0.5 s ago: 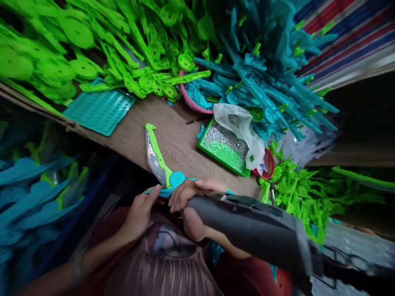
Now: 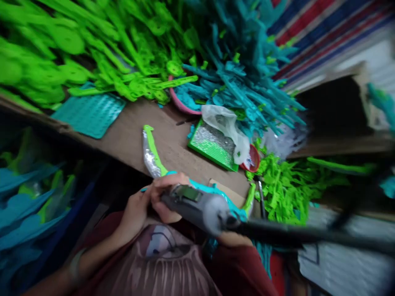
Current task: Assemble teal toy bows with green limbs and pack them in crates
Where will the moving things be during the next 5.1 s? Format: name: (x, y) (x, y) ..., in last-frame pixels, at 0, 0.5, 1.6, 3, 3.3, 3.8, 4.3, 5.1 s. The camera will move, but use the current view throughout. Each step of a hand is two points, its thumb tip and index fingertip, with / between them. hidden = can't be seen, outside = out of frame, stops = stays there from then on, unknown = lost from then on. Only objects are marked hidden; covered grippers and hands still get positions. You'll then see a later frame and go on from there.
teal toy bow with green limbs: (201, 189) hidden (203, 186) (215, 192) (213, 190) (216, 192) (214, 188) (211, 186)
grey electric screwdriver: (292, 188) (316, 189) (297, 160) stops
black-handled hammer: (261, 199) (261, 199) (261, 199) (261, 199) (261, 199) (260, 196) (267, 214) (235, 228)

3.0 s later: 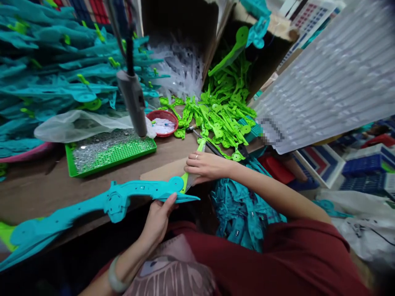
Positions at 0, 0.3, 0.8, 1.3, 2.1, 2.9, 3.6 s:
teal toy bow with green limbs: (115, 200) (114, 200) (123, 196) (117, 196) (114, 195) (60, 229) (9, 253)
black-handled hammer: (209, 144) (209, 144) (205, 142) (217, 150) (197, 189) (104, 193) (15, 197)
left hand: (177, 194)/(177, 194) (175, 195)/(174, 197) (182, 198)/(185, 197) (175, 190)/(182, 181) (172, 191)/(172, 186) (126, 213)/(118, 201) (113, 213)/(118, 202)
right hand: (191, 185)/(187, 172) (189, 191)/(189, 175) (203, 152)/(204, 145) (212, 159)/(211, 146) (205, 208)/(197, 190) (99, 218)/(64, 210) outside

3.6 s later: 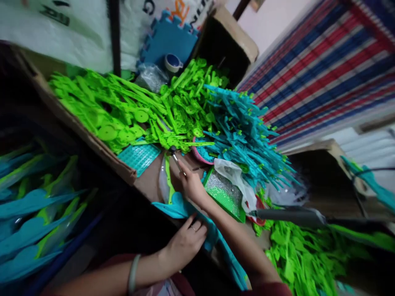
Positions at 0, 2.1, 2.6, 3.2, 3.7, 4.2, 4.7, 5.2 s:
teal toy bow with green limbs: (209, 230) outside outside outside (229, 243) (225, 239) (253, 251) (265, 241)

